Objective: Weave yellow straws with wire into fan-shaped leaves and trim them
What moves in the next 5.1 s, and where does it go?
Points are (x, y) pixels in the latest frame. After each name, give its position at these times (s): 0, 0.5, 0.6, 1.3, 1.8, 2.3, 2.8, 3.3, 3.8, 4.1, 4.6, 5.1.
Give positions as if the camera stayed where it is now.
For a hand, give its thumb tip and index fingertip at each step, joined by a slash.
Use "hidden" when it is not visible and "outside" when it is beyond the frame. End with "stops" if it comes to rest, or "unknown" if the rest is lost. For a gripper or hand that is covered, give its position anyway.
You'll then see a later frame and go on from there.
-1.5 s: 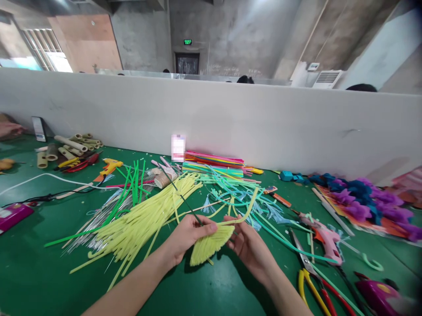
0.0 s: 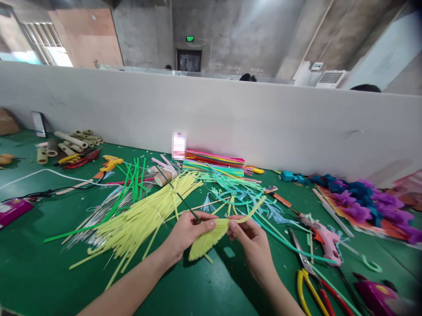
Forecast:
yellow woven leaf on a wire stem: (208, 239) (211, 239) (211, 239) (208, 239) (208, 242) (207, 244) (218, 236) (215, 230) (217, 234) (219, 234) (221, 229) (230, 224)
left hand: (218, 223)/(219, 219) (224, 229)/(224, 221) (225, 229)/(226, 220) (222, 224)/(222, 216) (222, 227)/(221, 221) (223, 230)/(220, 223) (220, 227)/(220, 225) (208, 215)/(209, 224) (215, 219)/(215, 225) (221, 229)/(217, 226) (225, 245)/(218, 222) (203, 210)/(200, 205)
right hand: (231, 223)/(228, 219) (228, 225)/(228, 222) (228, 225)/(228, 222) (225, 231)/(222, 222) (231, 221)/(225, 221) (228, 223)/(225, 225) (238, 218)/(235, 220) (235, 221)/(231, 223) (224, 224)/(221, 225) (226, 222)/(223, 226) (230, 222)/(225, 219) (245, 217)/(238, 214)

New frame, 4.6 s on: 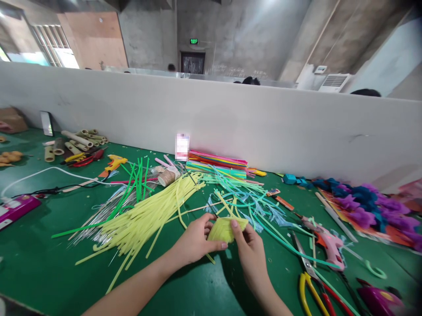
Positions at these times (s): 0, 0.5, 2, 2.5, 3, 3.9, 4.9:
yellow woven leaf on a wire stem: (224, 230) (233, 225) (219, 223) (219, 224) (218, 225) (212, 213) (214, 216)
left hand: (228, 246)/(221, 223) (207, 210)/(204, 205) (221, 220)/(223, 216) (221, 220)/(224, 220) (219, 217)/(224, 220) (215, 213)/(215, 208) (219, 218)/(222, 220)
right hand: (233, 223)/(227, 220) (248, 218)/(240, 215) (226, 228)/(227, 215) (227, 227)/(227, 217) (227, 228)/(225, 218) (228, 226)/(227, 213) (239, 224)/(236, 219)

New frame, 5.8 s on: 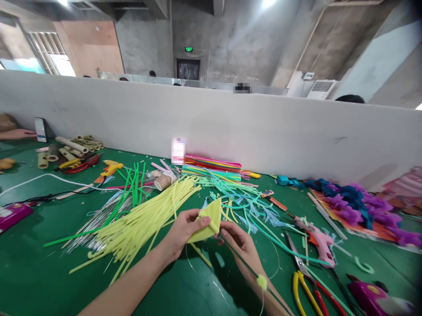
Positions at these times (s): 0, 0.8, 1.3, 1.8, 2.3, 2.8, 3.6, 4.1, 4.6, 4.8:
yellow woven leaf on a wire stem: (208, 221) (198, 230) (195, 235) (196, 234) (195, 252) (194, 252) (194, 255) stops
left hand: (211, 219)/(211, 222) (207, 218)/(202, 224) (207, 227)/(201, 230) (208, 226)/(202, 229) (208, 241)/(204, 241) (207, 241)/(202, 242) (211, 249)/(207, 241) stops
right hand: (221, 232)/(215, 225) (219, 232)/(211, 235) (218, 228)/(214, 223) (217, 222)/(215, 217) (212, 236)/(214, 236) (214, 238)/(217, 239) (219, 238)/(214, 241) (217, 245)/(217, 246) (223, 240)/(222, 244) (224, 240)/(222, 243)

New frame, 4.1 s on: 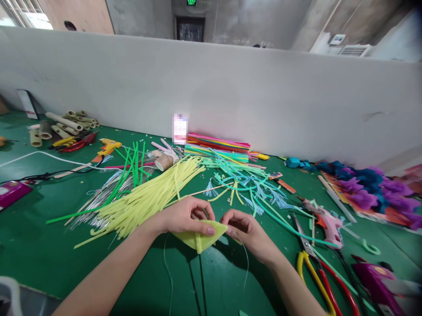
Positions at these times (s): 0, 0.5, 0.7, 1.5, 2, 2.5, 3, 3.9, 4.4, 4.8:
left hand: (217, 235)/(213, 226) (218, 233)/(214, 226) (218, 233)/(214, 225) (215, 240)/(215, 227) (215, 241)/(215, 229) (217, 236)/(214, 222) (219, 224)/(211, 222) (216, 233)/(216, 226) (216, 234)/(214, 226) (217, 225)/(217, 228)
right hand: (223, 228)/(223, 229) (230, 223)/(229, 227) (232, 223)/(229, 226) (232, 221)/(229, 224) (229, 220)/(226, 224) (231, 210)/(224, 207) (220, 224)/(220, 227) stops

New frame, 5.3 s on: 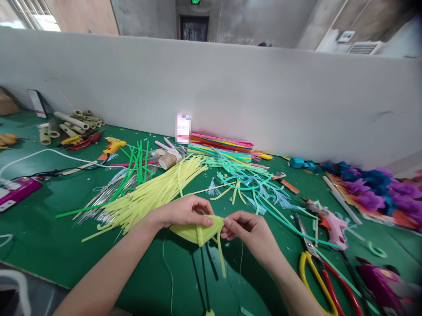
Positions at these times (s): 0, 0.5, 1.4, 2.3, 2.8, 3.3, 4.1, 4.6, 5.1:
yellow woven leaf on a wire stem: (198, 232) (203, 192) (225, 182) (211, 205) (205, 213) (205, 215) stops
pink hot glue gun: (334, 225) (334, 225) (334, 225) (334, 225) (334, 225) (334, 225) (334, 225) (335, 223) (330, 211)
left hand: (216, 224)/(214, 222) (200, 183)/(201, 184) (197, 177)/(210, 182) (210, 191)/(209, 187) (220, 209)/(223, 207) (221, 211)/(226, 208) (221, 212)/(219, 211) stops
right hand: (226, 218)/(223, 225) (236, 206)/(223, 206) (241, 203)/(240, 196) (236, 203)/(232, 202) (227, 211)/(226, 211) (232, 209)/(228, 211) (264, 206)/(261, 210) (327, 223)/(350, 236) (319, 211)/(331, 219)

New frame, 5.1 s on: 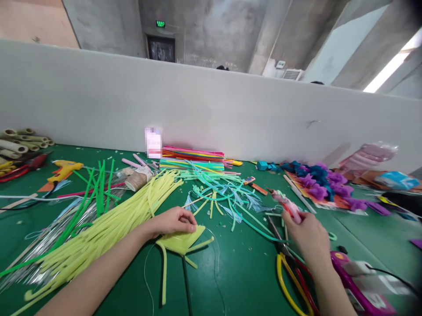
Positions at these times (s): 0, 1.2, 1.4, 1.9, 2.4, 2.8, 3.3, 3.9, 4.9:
yellow woven leaf on a wire stem: (181, 241) (180, 237) (181, 236) (194, 238) stops
pink hot glue gun: (291, 208) (234, 214) (247, 206) (256, 205) (268, 202) (293, 215) (277, 215) (270, 212) (259, 209)
left hand: (198, 230)/(196, 229) (194, 227)/(196, 225) (194, 228)/(196, 226) (209, 226)/(209, 228) (244, 267)/(242, 260) (261, 281)/(256, 275) (271, 242)/(276, 253) (282, 260)/(272, 260) (253, 257)/(249, 269)
right hand: (283, 210)/(293, 214) (236, 222)/(241, 219) (251, 213)/(256, 206) (262, 200)/(251, 197) (276, 199)/(260, 195) (304, 211)/(285, 205) (284, 208)/(276, 205) (273, 206)/(259, 200) (266, 201)/(251, 197)

